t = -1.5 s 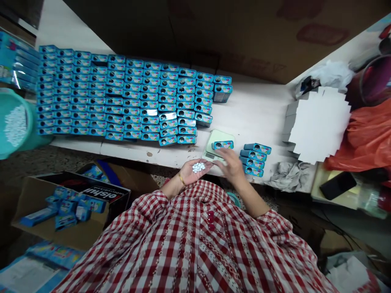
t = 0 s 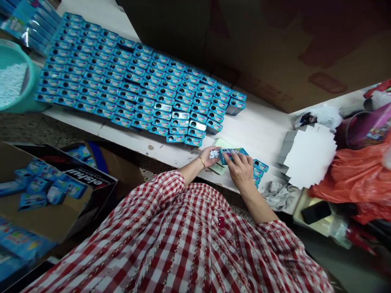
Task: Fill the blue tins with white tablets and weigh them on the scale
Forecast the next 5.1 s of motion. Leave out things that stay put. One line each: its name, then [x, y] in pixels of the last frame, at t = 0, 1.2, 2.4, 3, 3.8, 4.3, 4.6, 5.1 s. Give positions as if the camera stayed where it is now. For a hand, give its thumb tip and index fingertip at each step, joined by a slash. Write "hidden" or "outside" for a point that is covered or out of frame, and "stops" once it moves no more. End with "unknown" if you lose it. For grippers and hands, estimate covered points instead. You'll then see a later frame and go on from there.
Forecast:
blue tablet tin: [233, 155] [227, 155] [229, 155] [234, 111] stops
blue tablet tin: [261, 165] [261, 165] [261, 165] [249, 160] [235, 154] [228, 152] [228, 152] [223, 154]
handful of white tablets: [214, 154] [194, 166] [197, 174] [184, 167] [193, 169] [187, 167] [188, 165] [201, 159]
left hand: [217, 147]/[220, 147] [196, 159]/[199, 159] [199, 168]/[203, 168] [185, 162]/[188, 160] [195, 163]/[199, 162] [188, 161]/[192, 160] [190, 159]/[194, 158] [202, 152]/[207, 152]
right hand: [229, 162]/[222, 152] [230, 163]/[236, 153] [215, 168]/[215, 160] [243, 119]/[241, 111] [239, 154]/[236, 154] [245, 156]/[244, 151] [239, 160]/[241, 149] [228, 159]/[226, 150]

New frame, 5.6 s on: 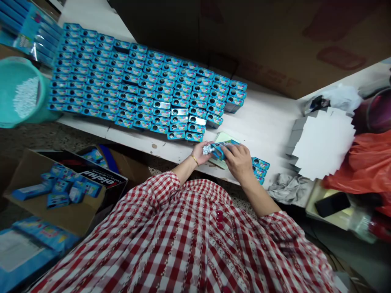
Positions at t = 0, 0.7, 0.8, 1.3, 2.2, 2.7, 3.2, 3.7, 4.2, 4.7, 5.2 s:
blue tablet tin: [224, 150] [231, 151] [230, 150] [229, 148] [230, 148] [230, 148] [229, 148] [226, 149] [242, 118] [233, 109] [233, 109]
blue tablet tin: [261, 164] [261, 164] [261, 164] [261, 164] [261, 164] [261, 164] [261, 164] [261, 164] [261, 164] [261, 164] [244, 153]
handful of white tablets: [208, 150] [213, 151] [214, 150] [197, 158] [191, 172] [191, 166] [195, 162] [208, 152] [196, 155] [192, 160] [194, 163]
left hand: [208, 143]/[213, 143] [216, 144]/[218, 143] [215, 143]/[218, 143] [198, 152]/[202, 152] [196, 165]/[199, 165] [192, 160]/[196, 159] [197, 155]/[201, 154] [210, 145]/[214, 144] [197, 149]/[200, 149] [194, 153]/[197, 152] [196, 157]/[199, 156]
right hand: [227, 157]/[221, 147] [230, 157]/[225, 148] [233, 156]/[230, 146] [230, 154]/[235, 144] [197, 175]/[195, 173] [231, 154]/[235, 139] [230, 153]/[230, 144] [229, 156]/[226, 144] [241, 123]/[243, 115] [262, 153]/[261, 149] [241, 152]/[240, 153]

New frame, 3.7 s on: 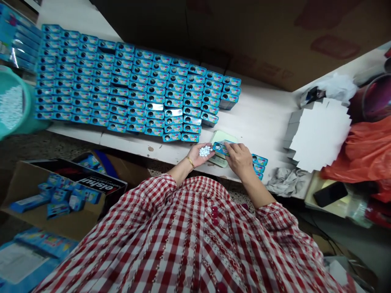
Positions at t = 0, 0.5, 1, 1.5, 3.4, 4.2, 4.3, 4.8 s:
blue tablet tin: [223, 148] [238, 115] [228, 106] stops
blue tablet tin: [260, 160] [260, 160] [260, 160] [239, 151] [218, 147] [226, 147] [229, 145] [226, 148]
handful of white tablets: [205, 151] [193, 156] [190, 160] [192, 164] hidden [210, 146] [207, 147] [193, 163]
left hand: [207, 144]/[210, 143] [194, 150]/[197, 149] [191, 154]/[194, 153] [193, 157]/[196, 156] [212, 140]/[216, 141] [211, 139]/[213, 139] [208, 140]/[211, 140] [194, 156]/[196, 156]
right hand: [226, 155]/[223, 143] [237, 120]/[238, 111] [260, 149]/[259, 144] [239, 150]/[237, 150] [212, 157]/[206, 150] [231, 151]/[229, 142] [232, 149]/[233, 141] [222, 168]/[220, 160]

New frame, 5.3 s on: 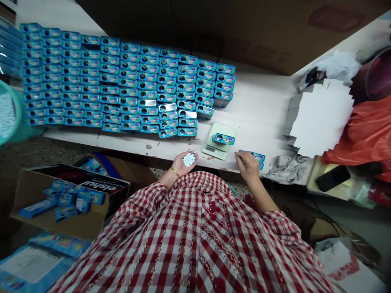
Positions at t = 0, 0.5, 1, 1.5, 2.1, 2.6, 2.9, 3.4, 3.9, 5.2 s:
blue tablet tin: [224, 139] [224, 139] [224, 139] [224, 139] [223, 139] [223, 106] stops
blue tablet tin: [257, 157] [257, 157] [257, 157] [257, 157] [257, 157] [257, 157] [257, 157] [239, 144] [226, 140] [220, 139]
handful of white tablets: [189, 160] [189, 159] [197, 159] [198, 153] [183, 154] [174, 154] [175, 155] [185, 155] [181, 157] [200, 147]
left hand: [189, 152]/[192, 152] [191, 152]/[194, 151] [201, 150]/[203, 150] [198, 146]/[202, 145] [183, 147]/[186, 145] [174, 148]/[176, 146] [175, 149]/[177, 147] [186, 148]/[188, 147] [181, 151]/[184, 149] [201, 140]/[204, 138]
right hand: [237, 158]/[234, 155] [236, 153]/[233, 151] [201, 159]/[198, 155] [221, 141]/[218, 139] [228, 146]/[233, 132] [227, 113]/[229, 103] [256, 136]/[256, 131] [242, 145]/[240, 144] [240, 143]/[241, 135] [227, 144]/[225, 135]

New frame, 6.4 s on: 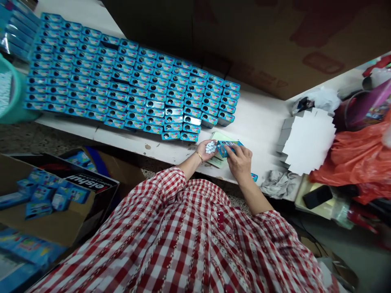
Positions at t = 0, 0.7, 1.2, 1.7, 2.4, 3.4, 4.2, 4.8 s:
blue tablet tin: [230, 149] [229, 147] [225, 148] [225, 148] [236, 141] [243, 112] stops
blue tablet tin: [253, 177] [253, 177] [253, 177] [253, 177] [253, 177] [239, 161] [223, 150] [223, 150]
handful of white tablets: [210, 147] [202, 150] [184, 161] [183, 161] [182, 158] [186, 159] [183, 168] [203, 154]
left hand: [213, 141]/[215, 141] [203, 144]/[206, 144] [185, 154]/[188, 154] [185, 153]/[188, 153] [182, 151]/[185, 150] [187, 152]/[190, 151] [189, 159]/[193, 158] [204, 147]/[207, 146]
right hand: [229, 156]/[223, 146] [230, 151]/[232, 145] [241, 157]/[250, 149] [242, 157]/[251, 149] [240, 144]/[241, 137] [237, 166]/[238, 157] [188, 171]/[184, 164] [212, 153]/[207, 149]

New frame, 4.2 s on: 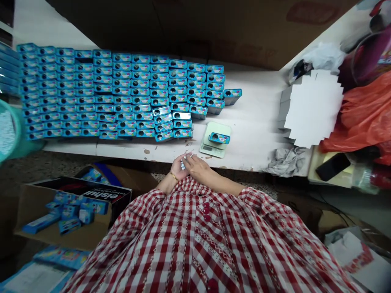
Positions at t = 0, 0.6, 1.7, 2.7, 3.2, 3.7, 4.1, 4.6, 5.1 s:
handful of white tablets: [183, 164] [199, 147] [172, 160] [179, 160] [187, 163] [191, 161] [193, 154] [183, 159] [184, 159]
left hand: [187, 154]/[190, 153] [198, 139]/[201, 138] [171, 154]/[173, 152] [179, 154]/[181, 152] [190, 154]/[193, 153] [194, 153]/[196, 152] [193, 146]/[196, 145] [183, 152]/[185, 150] [183, 152]/[186, 151]
right hand: [188, 166]/[182, 161] [207, 144]/[202, 140] [187, 145]/[187, 147] [218, 142]/[212, 139] [192, 166]/[188, 163] [195, 162]/[193, 162] [218, 139]/[215, 136] [237, 140]/[236, 139] [222, 137]/[220, 136]

